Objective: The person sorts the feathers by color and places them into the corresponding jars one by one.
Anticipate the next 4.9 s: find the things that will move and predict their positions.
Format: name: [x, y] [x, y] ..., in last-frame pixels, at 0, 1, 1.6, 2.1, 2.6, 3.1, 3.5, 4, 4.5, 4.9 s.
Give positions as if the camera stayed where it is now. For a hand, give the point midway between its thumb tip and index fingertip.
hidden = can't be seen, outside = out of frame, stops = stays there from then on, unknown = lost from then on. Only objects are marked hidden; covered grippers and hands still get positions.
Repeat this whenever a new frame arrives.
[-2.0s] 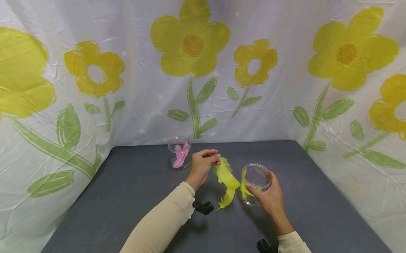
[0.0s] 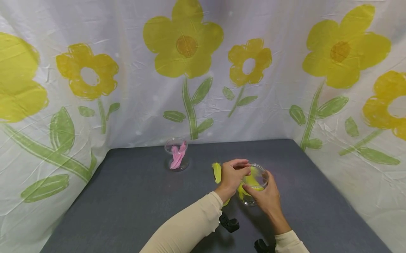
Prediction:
yellow feather: [251, 179] [249, 180] [247, 177] [245, 180] [243, 179] stops
left hand: [246, 164] [246, 164] [243, 159] [245, 164] [239, 161] [230, 156] [223, 160] [223, 168] [224, 177] [226, 182]

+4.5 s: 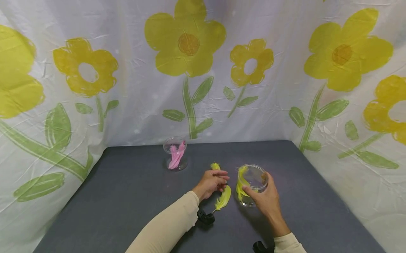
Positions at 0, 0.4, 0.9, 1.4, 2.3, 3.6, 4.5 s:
yellow feather: [224, 197] [224, 197] [223, 199] [223, 189] [238, 163] [252, 175] [253, 178]
left hand: [224, 177] [225, 182] [224, 186] [221, 174] [229, 146] [246, 158] [244, 158]

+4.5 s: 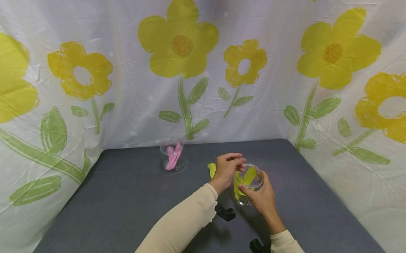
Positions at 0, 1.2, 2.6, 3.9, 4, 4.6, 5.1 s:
yellow feather: [212, 171] [212, 171] [212, 171] [212, 170] [212, 170] [213, 164] [223, 164]
left hand: [239, 157] [208, 154] [205, 177] [207, 174] [207, 173] [206, 164] [214, 162]

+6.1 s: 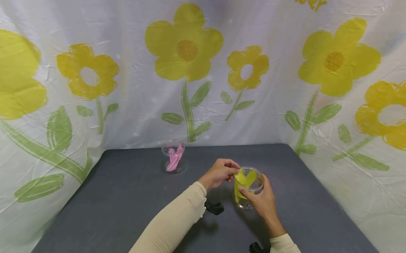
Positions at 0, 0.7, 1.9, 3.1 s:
clear plastic jar: [248, 188] [248, 187] [248, 188] [242, 177]
left hand: [236, 170] [239, 168] [240, 169] [212, 167]
right hand: [246, 180] [246, 180] [246, 180] [241, 172]

